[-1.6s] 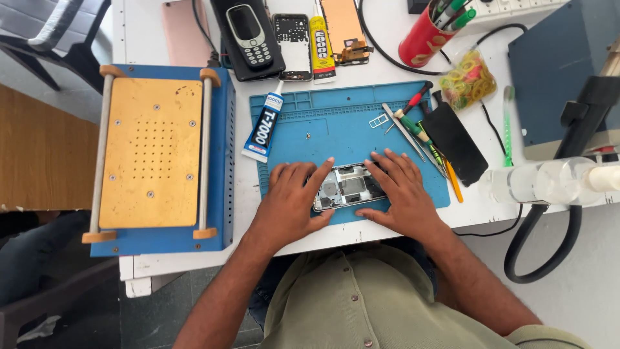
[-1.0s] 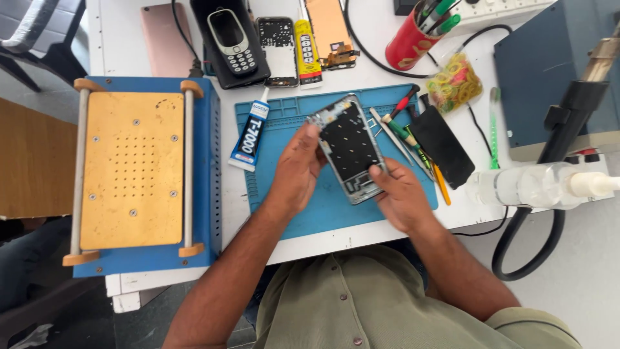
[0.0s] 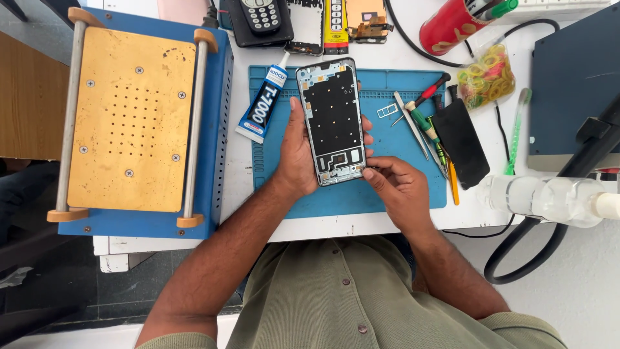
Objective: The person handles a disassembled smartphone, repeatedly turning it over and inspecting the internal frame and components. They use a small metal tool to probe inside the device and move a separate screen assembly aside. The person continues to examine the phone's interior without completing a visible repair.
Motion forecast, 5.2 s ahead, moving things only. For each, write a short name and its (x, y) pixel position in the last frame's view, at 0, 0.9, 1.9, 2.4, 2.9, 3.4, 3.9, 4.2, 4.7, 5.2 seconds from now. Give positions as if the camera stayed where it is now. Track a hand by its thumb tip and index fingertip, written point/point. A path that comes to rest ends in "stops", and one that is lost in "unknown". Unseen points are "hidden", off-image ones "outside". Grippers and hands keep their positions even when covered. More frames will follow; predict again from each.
disassembled smartphone frame: (332, 121) (339, 124) (340, 131) (342, 132) (324, 120) (326, 122) (346, 137) (346, 136) (330, 123) (332, 122)
silver tweezers: (411, 125) (411, 125) (411, 125) (411, 125) (411, 125) (431, 134) (413, 180) (408, 148) (402, 225) (451, 224)
dark green screwdriver with cream cap: (424, 123) (424, 123) (424, 123) (424, 123) (424, 123) (418, 128) (407, 178) (399, 218) (437, 202) (442, 212)
thin black adhesive strip: hidden hidden (373, 191) (379, 193) (384, 177) stops
left hand: (290, 99)/(354, 95) (297, 102)/(361, 97) (299, 107)/(364, 107) (301, 107)/(365, 112) (283, 98)/(343, 92) (281, 99)/(350, 92) (308, 102)/(374, 106) (305, 104)/(367, 113) (289, 103)/(353, 95) (292, 101)/(352, 95)
right hand: (367, 172)/(364, 162) (367, 176)/(364, 168) (383, 181)/(378, 175) (380, 186)/(379, 177) (441, 133)/(443, 127) (419, 147)/(424, 146) (390, 178)/(391, 166) (384, 136)/(382, 124) (379, 230)/(389, 218) (431, 214)/(449, 195)

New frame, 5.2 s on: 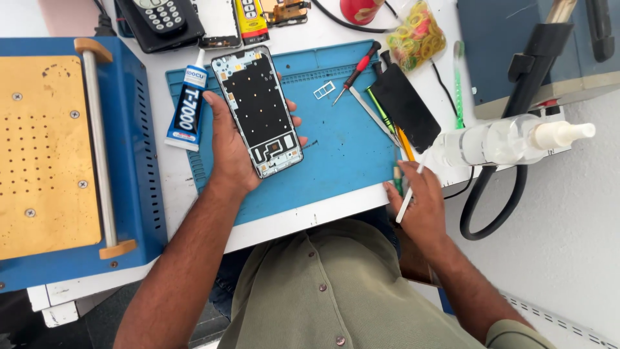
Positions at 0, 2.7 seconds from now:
disassembled smartphone frame: (258, 111) (274, 124)
silver tweezers: (411, 190) outside
left hand: (204, 96)/(275, 79) (270, 106)/(268, 87)
right hand: (391, 185)/(403, 162) outside

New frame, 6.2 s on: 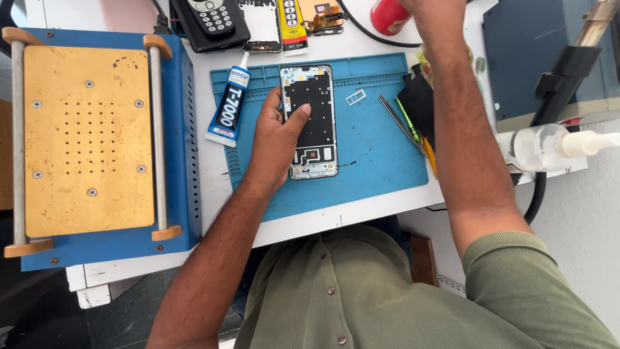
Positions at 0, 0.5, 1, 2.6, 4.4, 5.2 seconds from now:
silver tweezers: hidden (456, 130) (481, 97) hidden (490, 41) (442, 86)
black phone screen assembly: (418, 109) (418, 109) (466, 78) (470, 92) stops
lime green precision screwdriver: (408, 120) (408, 120) (408, 120) (408, 120) (408, 120) (424, 64)
right hand: outside (434, 101)/(433, 91) (469, 86)/(473, 70) unknown

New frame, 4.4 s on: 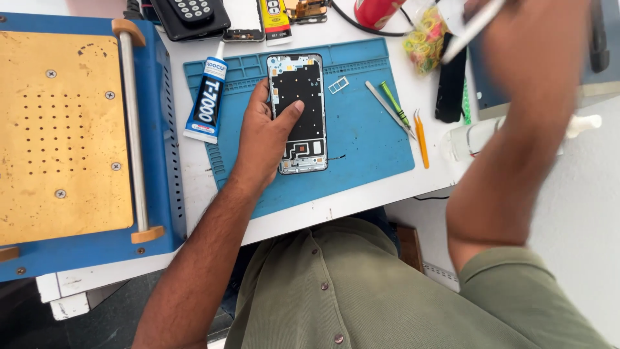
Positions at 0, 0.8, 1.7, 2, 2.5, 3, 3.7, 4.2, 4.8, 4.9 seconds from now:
silver tweezers: (475, 27) (427, 75) (434, 8) (403, 112) (408, 112) (408, 107) (400, 110) (403, 116) (398, 107) (378, 110)
lime green precision screwdriver: (395, 105) (410, 51) outside (368, 91) (366, 107) (366, 107) (366, 107) (366, 107) (362, 110) (357, 109)
flat metal scalpel: (389, 109) (389, 109) (389, 109) (389, 109) (387, 91) (383, 90) (376, 93) (375, 96) (373, 91) (373, 91)
left hand: (300, 105)/(291, 79) (296, 104)/(286, 81) (294, 103)/(285, 78) (298, 106)/(289, 81) (289, 108)/(257, 61) (292, 109)/(264, 60) stops
right hand: (467, 42)/(458, 30) (408, 73)/(408, 68) (433, 3)/outside (379, 110)/(383, 105) (389, 115)/(392, 105) (394, 116)/(391, 105) (382, 117)/(378, 110) (394, 128)/(388, 126) (378, 113)/(379, 102) (360, 121)/(362, 101)

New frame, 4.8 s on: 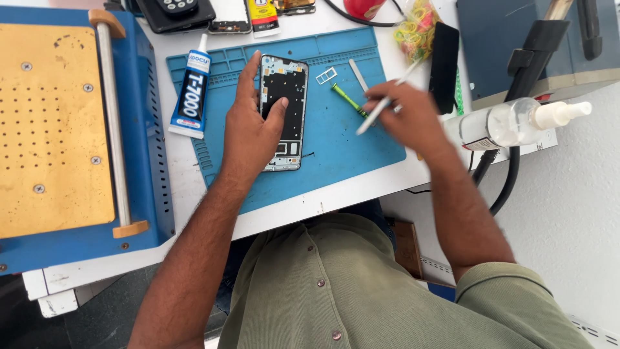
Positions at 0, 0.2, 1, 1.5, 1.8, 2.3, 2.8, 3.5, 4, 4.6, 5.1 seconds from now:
disassembled smartphone frame: (282, 112) (279, 112) (282, 118) (293, 131) (288, 129) stops
silver tweezers: (387, 98) (368, 102) (343, 66) (359, 82) (352, 107) stops
lime green precision screwdriver: (352, 102) (348, 101) (375, 58) stops
white SIM card tray: (325, 76) (325, 76) (323, 78) (359, 90) (377, 109) (368, 108) (376, 106) (377, 105) (370, 103) (382, 100) (402, 108)
keypad phone and black box stack: (177, 6) (177, 6) (177, 6) (177, 6) (177, 6) outside outside outside outside stops
white smartphone wrapped in rubber bands: hidden hidden hidden hidden hidden hidden hidden outside outside outside (346, 168)
left hand: (281, 102)/(254, 54) (280, 101)/(252, 54) (279, 106)/(257, 63) (281, 111)/(277, 98) (243, 25)/outside outside outside outside outside outside (367, 165)/(352, 114)
right hand: (367, 105)/(369, 93) (350, 113)/(351, 92) (319, 82)/(332, 62) (353, 103)/(346, 94) (370, 118)/(357, 74) (360, 113)/(367, 81) (363, 112)/(368, 87) (367, 107)/(372, 85) (363, 109)/(379, 80) (374, 101)/(384, 89) (389, 111)/(395, 93)

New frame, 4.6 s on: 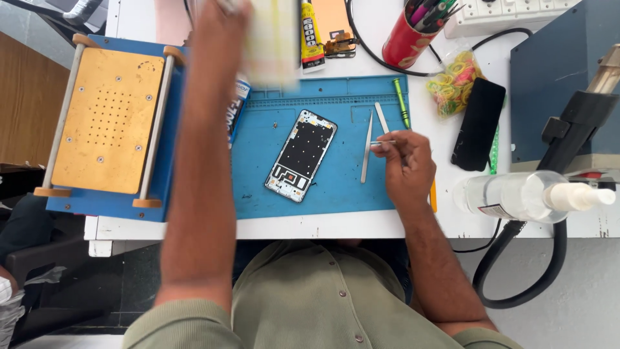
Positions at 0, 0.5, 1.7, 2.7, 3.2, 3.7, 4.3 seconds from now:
white SIM card tray: (382, 143) (392, 152) hidden hidden hidden hidden hidden
white smartphone wrapped in rubber bands: (269, 41) (320, 197) (297, 224) (325, 173) (306, 185) (313, 167) (321, 174)
left hand: (238, 6)/outside (324, 197)/(347, 151) (314, 232)/(333, 182) (295, 181)/(301, 145) (259, 164)/(305, 147) (276, 155)/(274, 124) (267, 163)/(274, 138)
right hand: (383, 144)/(393, 134) (388, 155)/(394, 139) (346, 197)/(325, 192) (333, 204)/(338, 169) (322, 206)/(322, 173) (366, 179)/(337, 169) (360, 193)/(350, 173)

